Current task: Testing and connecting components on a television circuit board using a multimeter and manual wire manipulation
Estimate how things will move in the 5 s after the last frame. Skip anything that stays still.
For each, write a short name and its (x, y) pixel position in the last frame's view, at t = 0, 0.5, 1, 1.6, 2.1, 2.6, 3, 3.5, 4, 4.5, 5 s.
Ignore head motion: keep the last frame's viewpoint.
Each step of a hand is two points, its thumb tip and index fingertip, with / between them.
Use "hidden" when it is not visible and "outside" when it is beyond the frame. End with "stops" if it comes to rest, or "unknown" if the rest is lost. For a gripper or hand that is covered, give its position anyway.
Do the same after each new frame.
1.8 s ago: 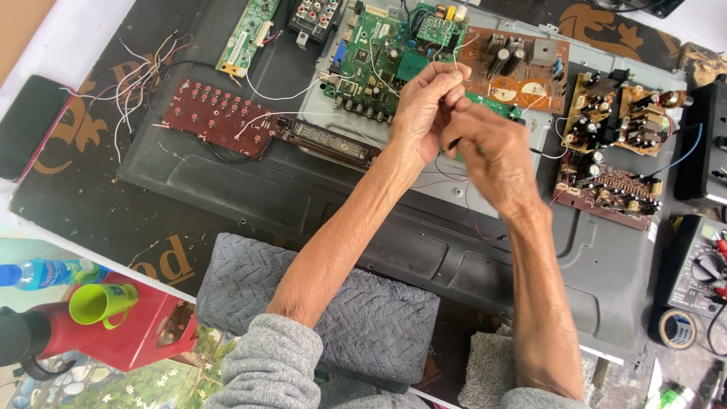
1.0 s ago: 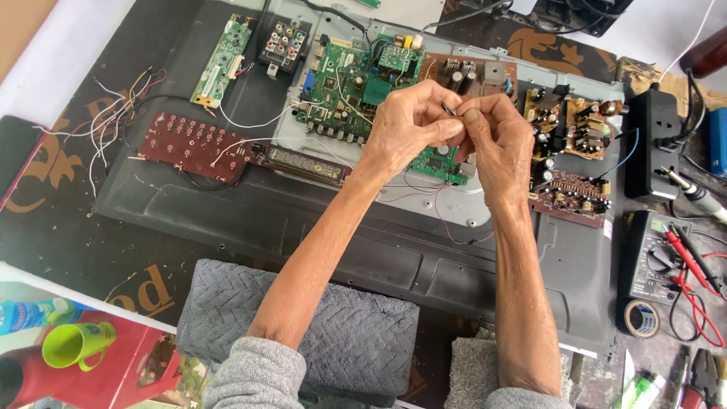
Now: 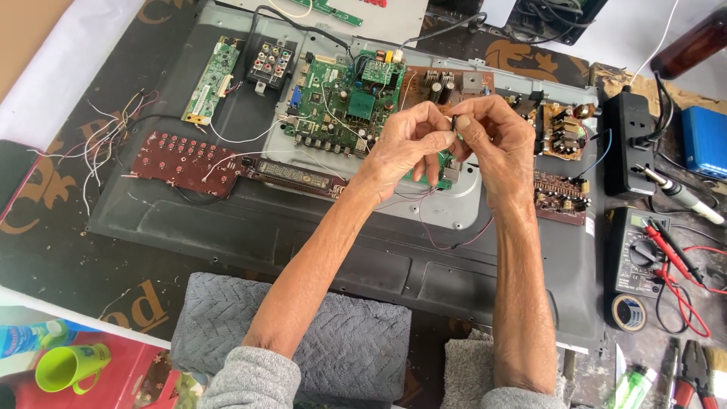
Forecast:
left hand: (458, 139)/(450, 137) (455, 138)/(450, 137) (450, 137)/(451, 139) (452, 136)/(452, 135) (456, 135)/(457, 137) (454, 136)/(455, 137) (444, 133)/(446, 129) (439, 136)/(443, 129) stops
right hand: (456, 115)/(453, 111) (458, 124)/(461, 123) (458, 125)/(462, 127) (460, 118)/(460, 121) (462, 120)/(463, 122) (443, 131)/(448, 125) (440, 124)/(441, 120) (439, 122)/(442, 120) (443, 119)/(445, 117) stops

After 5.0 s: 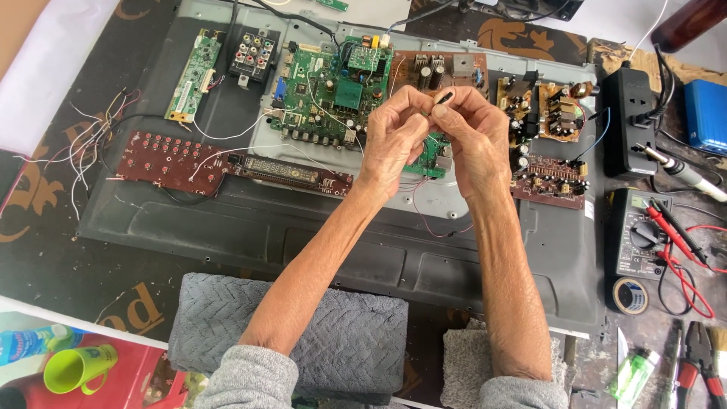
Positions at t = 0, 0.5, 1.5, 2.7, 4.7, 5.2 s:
short thin white wire: hidden hidden (435, 113) hidden (398, 118) (441, 147)
left hand: (425, 127)/(436, 115) (424, 126)/(437, 115) (432, 121)/(439, 114) (451, 116)/(449, 119) (384, 105)/(384, 102) (437, 121)/(434, 120)
right hand: (433, 105)/(436, 102) (435, 106)/(436, 103) (450, 98)/(449, 100) (498, 95)/(495, 88) outside (674, 127)/(664, 134)

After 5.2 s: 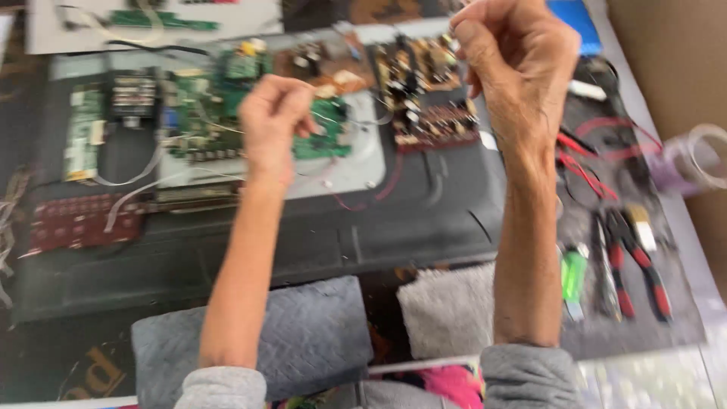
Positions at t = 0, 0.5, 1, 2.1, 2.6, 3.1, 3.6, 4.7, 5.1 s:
short thin white wire: (323, 116) (318, 84) (318, 84) (299, 80) (290, 86) (295, 107) (290, 106) (260, 116) (260, 116)
thin white wire: (342, 83) (341, 86) (338, 86) (316, 88) (307, 94) (334, 98) (324, 70) hidden hidden
left hand: (308, 93)/(306, 93) (317, 90)/(317, 88) (323, 92)/(322, 91) (299, 80)/(295, 79) (288, 76)/(285, 80) (268, 97)/(272, 103) (266, 101)/(271, 106) outside outside
right hand: (464, 28)/(459, 37) (318, 75)/(321, 65) (320, 76)/(323, 78) (295, 105)/(302, 105) (297, 110)/(303, 108) (317, 103)/(313, 100) (325, 108)/(325, 108) (307, 62)/(293, 44) (315, 52)/(305, 42)

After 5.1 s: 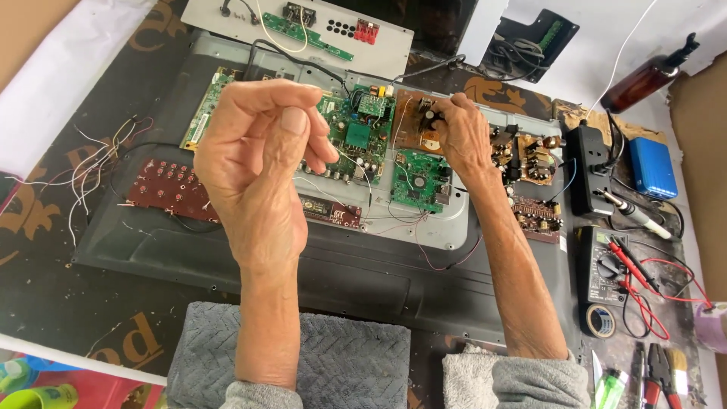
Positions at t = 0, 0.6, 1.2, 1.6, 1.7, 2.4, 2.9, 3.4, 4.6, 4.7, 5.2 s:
short thin white wire: (406, 174) (406, 174) (406, 174) (406, 174) (406, 174) (406, 174) (406, 174) (406, 174) (406, 174) (406, 174) (392, 168)
left hand: (298, 112)/(313, 101) (330, 118)/(345, 107) (335, 121)/(350, 110) (327, 124)/(346, 110) (324, 123)/(343, 108) (315, 119)/(333, 110) (347, 114)/(363, 111) (391, 132)/(405, 137) (371, 119)/(388, 125) (373, 119)/(390, 124) (366, 121)/(384, 123)
right hand: (442, 121)/(436, 110) (437, 138)/(435, 139) (405, 142)/(401, 146) (404, 152)/(401, 153) (409, 150)/(403, 151) (429, 101)/(426, 102) (425, 166)/(426, 176) (419, 189)/(410, 193) (426, 169)/(422, 168) (425, 166)/(424, 163) (399, 165)/(411, 171)

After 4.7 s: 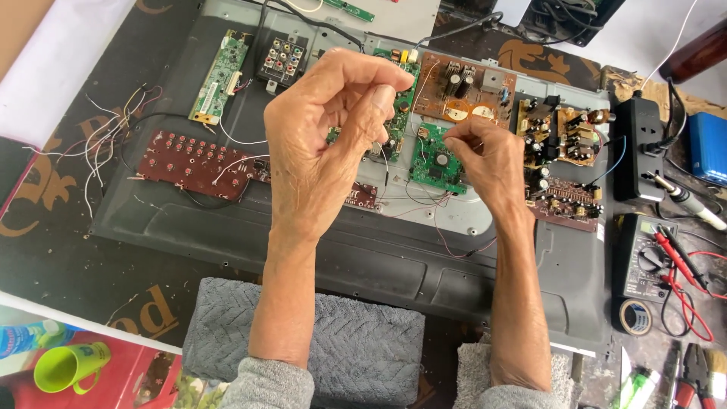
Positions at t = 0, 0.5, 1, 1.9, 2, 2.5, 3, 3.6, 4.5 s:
thin white wire: (468, 123) (482, 123) (482, 123) (482, 123) (482, 123) (482, 123) (482, 123) (482, 123) (485, 130)
left hand: (386, 85)/(407, 92) (376, 88)/(399, 91) (352, 91)/(382, 95) (364, 96)/(390, 99) (368, 97)/(392, 100) (367, 94)/(391, 95) (381, 94)/(401, 100) (383, 94)/(403, 98) (425, 96)/(437, 92)
right hand: (449, 142)/(447, 139) (419, 140)/(432, 147) (428, 144)/(437, 157) (426, 123)/(428, 126) (425, 124)/(429, 128) (443, 118)/(441, 123) (427, 144)/(431, 151) (516, 114)/(515, 116) (493, 116)/(493, 117)

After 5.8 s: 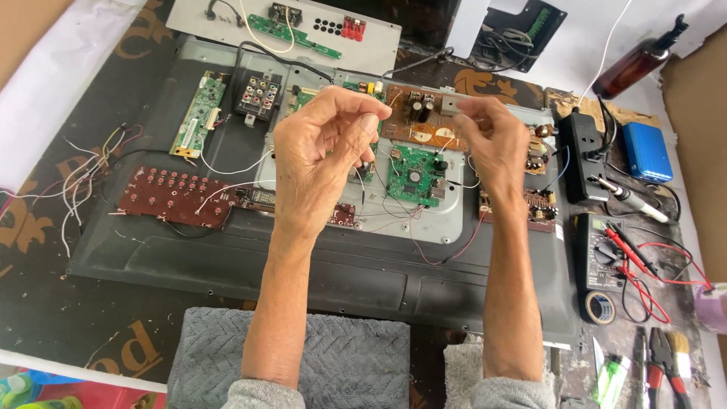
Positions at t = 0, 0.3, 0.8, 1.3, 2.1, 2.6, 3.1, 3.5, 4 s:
left hand: (380, 117)/(389, 113) (394, 125)/(403, 123) (383, 119)/(387, 118) (368, 122)/(366, 127) (385, 125)/(384, 139) (395, 130)/(394, 134) (401, 137)/(396, 141) (421, 161)/(419, 152) (410, 170)/(401, 167)
right hand: (459, 118)/(461, 110) (516, 122)/(513, 120) (538, 115)/(531, 120) (598, 114)/(588, 112) (659, 131)/(643, 124) (595, 122)/(582, 123) (549, 139)/(525, 140) (495, 167)/(484, 170) (500, 181)/(480, 181)

